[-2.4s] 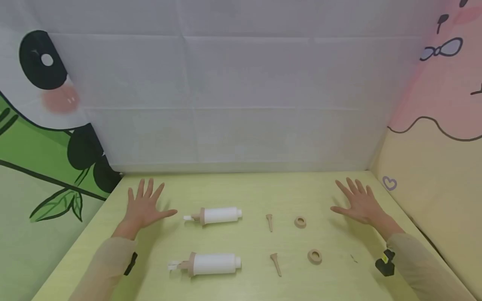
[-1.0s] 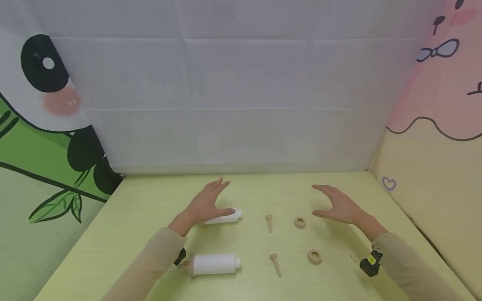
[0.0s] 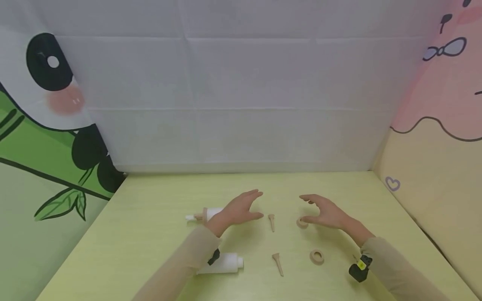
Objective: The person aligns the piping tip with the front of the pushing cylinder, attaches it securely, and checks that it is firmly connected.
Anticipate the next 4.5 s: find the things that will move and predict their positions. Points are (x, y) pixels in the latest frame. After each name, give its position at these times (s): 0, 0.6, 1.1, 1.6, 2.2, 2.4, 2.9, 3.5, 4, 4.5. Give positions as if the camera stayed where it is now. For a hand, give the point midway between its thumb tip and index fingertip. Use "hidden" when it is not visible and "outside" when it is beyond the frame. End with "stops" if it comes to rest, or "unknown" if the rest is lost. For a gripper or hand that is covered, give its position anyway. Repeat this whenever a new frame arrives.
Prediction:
long beige piping tip: (272, 222) (272, 222) (272, 222) (272, 222) (272, 222) (272, 222) (273, 221) (272, 221) (274, 218) (275, 213)
left hand: (256, 202) (264, 205) (266, 205) (266, 211) (267, 216) (267, 217) (266, 219) (265, 221) (267, 215) (268, 210)
right hand: (293, 206) (293, 209) (292, 211) (292, 213) (292, 214) (292, 215) (291, 217) stops

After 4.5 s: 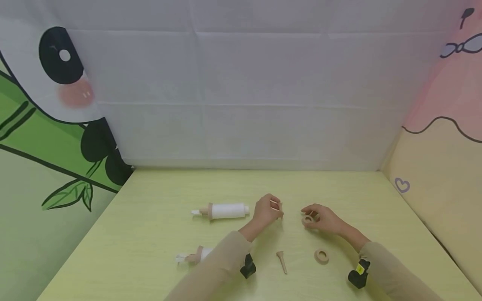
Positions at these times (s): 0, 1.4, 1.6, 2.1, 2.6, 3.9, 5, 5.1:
long beige piping tip: (281, 211) (263, 203) (263, 199) (264, 198) (268, 198) (277, 202) stops
beige coupler ring: (308, 220) (301, 210) (296, 207) (286, 202) (280, 202) (276, 201) stops
left hand: (274, 207) (256, 197) (254, 195) (254, 195) (258, 197) (266, 201) stops
right hand: (296, 218) (289, 210) (285, 207) (276, 203) (271, 202) (268, 202) stops

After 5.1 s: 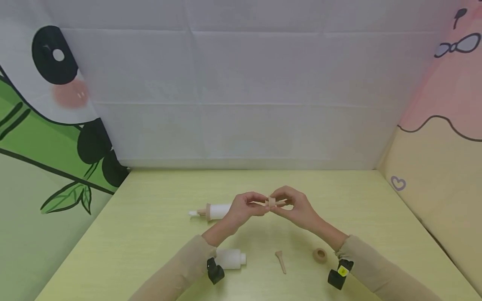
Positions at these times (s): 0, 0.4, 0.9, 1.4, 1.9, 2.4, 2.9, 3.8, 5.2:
left hand: (262, 204) (262, 204) (262, 205) (263, 206) (263, 206) (257, 202) (242, 197) (212, 201) (206, 213)

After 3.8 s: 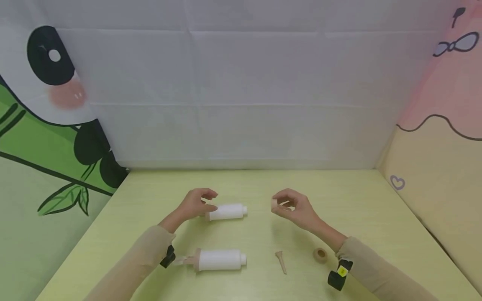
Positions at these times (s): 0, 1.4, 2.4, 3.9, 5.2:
white pushing cylinder with beige cap: (223, 212) (222, 212) (226, 203) (242, 205) (243, 205)
left hand: (211, 201) (205, 213) (207, 207) (219, 209) (220, 207)

